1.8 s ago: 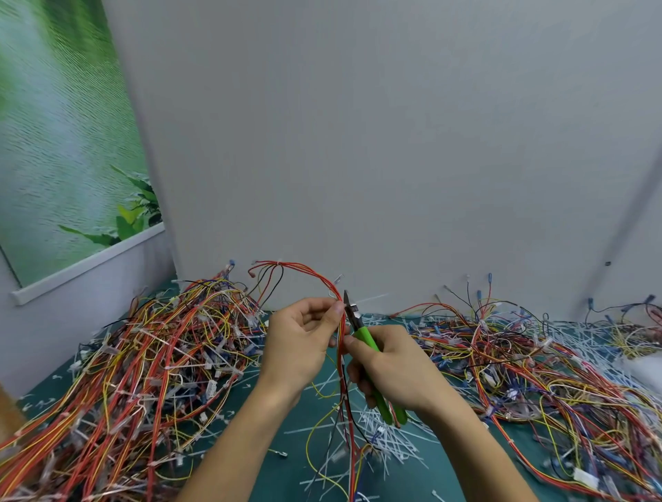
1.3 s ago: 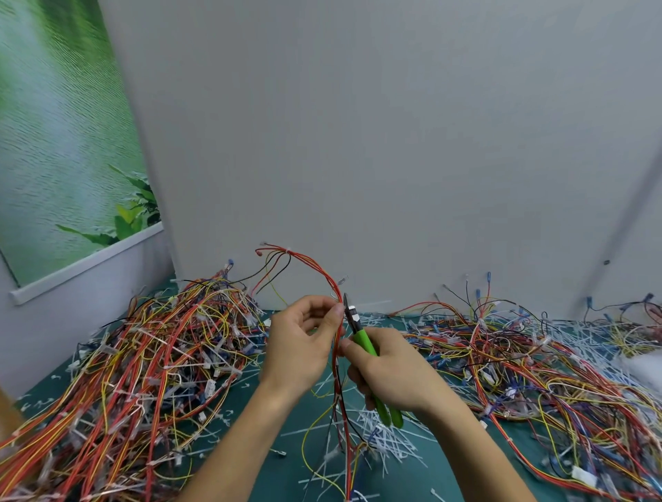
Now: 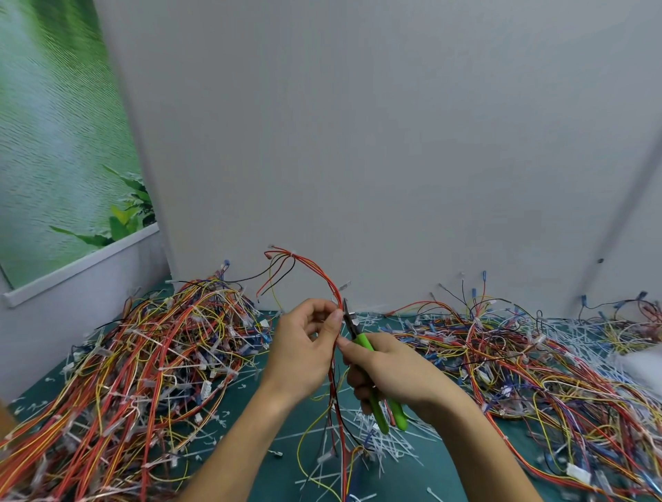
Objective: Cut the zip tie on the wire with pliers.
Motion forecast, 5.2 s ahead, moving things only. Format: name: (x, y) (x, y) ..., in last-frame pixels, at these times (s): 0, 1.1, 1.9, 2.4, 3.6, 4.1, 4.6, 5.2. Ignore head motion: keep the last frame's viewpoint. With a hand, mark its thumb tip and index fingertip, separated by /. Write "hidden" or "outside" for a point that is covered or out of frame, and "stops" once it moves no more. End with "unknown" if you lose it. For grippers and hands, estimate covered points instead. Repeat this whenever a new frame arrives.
right hand: (335, 337)/(350, 362) (334, 345)/(341, 367) (331, 353)/(348, 376) (328, 352)/(341, 373) (339, 349)/(341, 368) (337, 345)/(339, 368) (331, 354)/(341, 381) (329, 350)/(339, 379)

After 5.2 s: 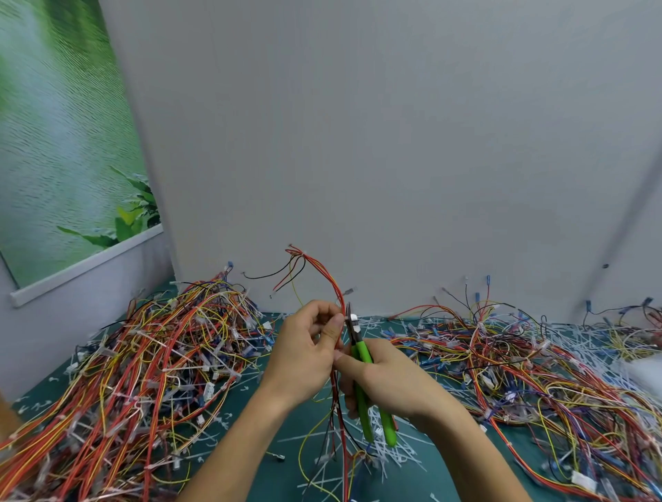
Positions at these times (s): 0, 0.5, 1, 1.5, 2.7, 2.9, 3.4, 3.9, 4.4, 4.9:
right hand: (333, 353)/(343, 382) (342, 349)/(343, 369) (344, 351)/(345, 370) (343, 354)/(342, 375) (338, 352)/(342, 372) (336, 359)/(339, 368) (334, 355)/(343, 360) (340, 352)/(344, 365) stops

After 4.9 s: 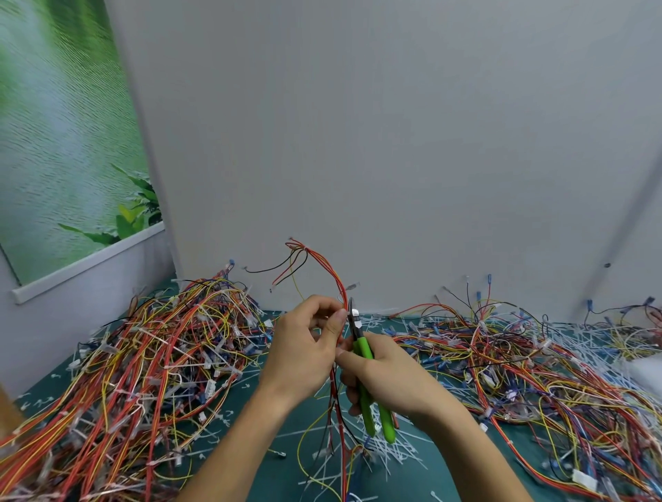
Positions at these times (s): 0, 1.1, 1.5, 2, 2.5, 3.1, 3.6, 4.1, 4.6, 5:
left hand: (343, 313)/(345, 311) (344, 314)/(346, 314) (348, 317)/(350, 315) (344, 315)/(346, 314) (332, 306)/(333, 306) (332, 307)/(334, 307) (334, 309)/(335, 310) stops
right hand: (334, 350)/(343, 367) (342, 345)/(347, 363) (336, 354)/(347, 371) (336, 345)/(345, 365) (341, 366)/(329, 340) (341, 354)/(332, 336) (342, 350)/(331, 344) (345, 350)/(332, 342) (337, 346)/(333, 352) (346, 352)/(333, 348)

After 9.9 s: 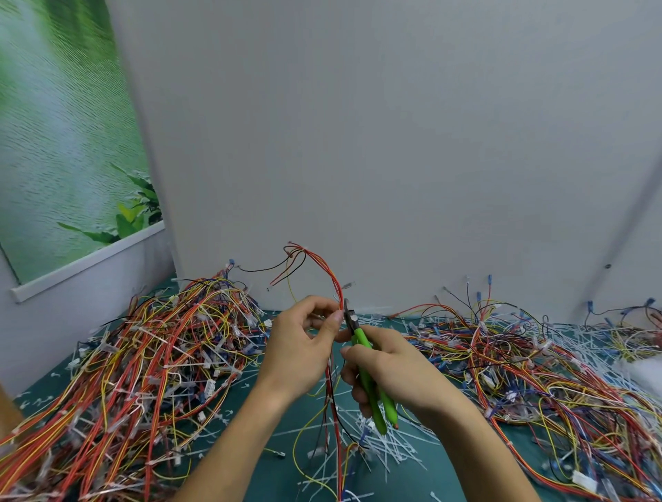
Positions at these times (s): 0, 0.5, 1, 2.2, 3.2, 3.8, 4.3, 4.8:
green-handled cutting pliers: (365, 349) (365, 350) (365, 350) (366, 352) (373, 355) (378, 353) (364, 350) (358, 354)
left hand: (340, 312)/(342, 310) (341, 314)/(342, 312) (341, 314)/(343, 312) (340, 315)/(344, 312) (344, 317)/(347, 316) (346, 318)/(349, 317) (336, 311)/(337, 308) (325, 304)/(327, 302)
right hand: (345, 352)/(337, 348) (351, 353)/(338, 348) (349, 352)/(339, 350) (347, 352)/(340, 352) (347, 350)/(342, 353) (348, 349)/(342, 356) (346, 352)/(342, 356) (332, 352)/(331, 358)

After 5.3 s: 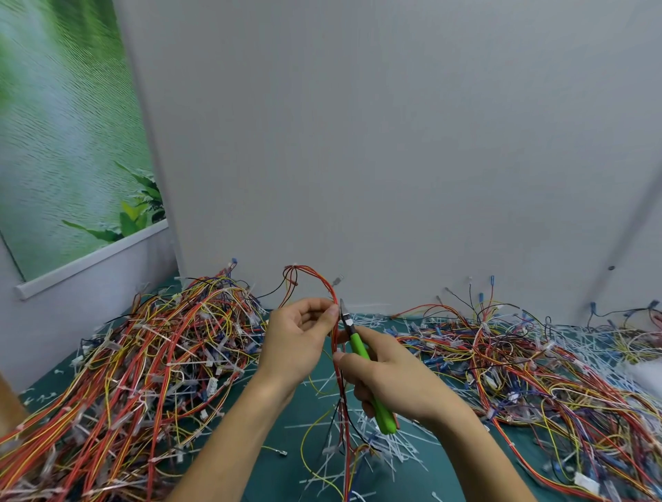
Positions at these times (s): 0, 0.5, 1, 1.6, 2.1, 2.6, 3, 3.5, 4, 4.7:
green-handled cutting pliers: (362, 352) (364, 352) (367, 347) (366, 349) (371, 343) (391, 329) (380, 337) (381, 330) (392, 324) (382, 330)
red wire harness with zip ties: (335, 338) (333, 338) (336, 335) (336, 335) (334, 335) (343, 333) (337, 333) (349, 334) stops
left hand: (333, 308)/(334, 305) (336, 307)/(336, 305) (332, 302)/(331, 298) (334, 302)/(336, 299) (334, 302)/(334, 301) (335, 301)/(341, 298) (324, 296)/(334, 296) (328, 296)/(334, 293) (334, 296)/(338, 314) (349, 316)/(351, 319)
right hand: (332, 354)/(334, 352) (345, 355)/(340, 360) (341, 351)/(338, 353) (339, 353)/(334, 345) (353, 352)/(336, 335) (367, 322)/(354, 316) (346, 338)/(349, 328) (351, 335)/(354, 318) (364, 321)/(363, 312) (353, 338)/(351, 321)

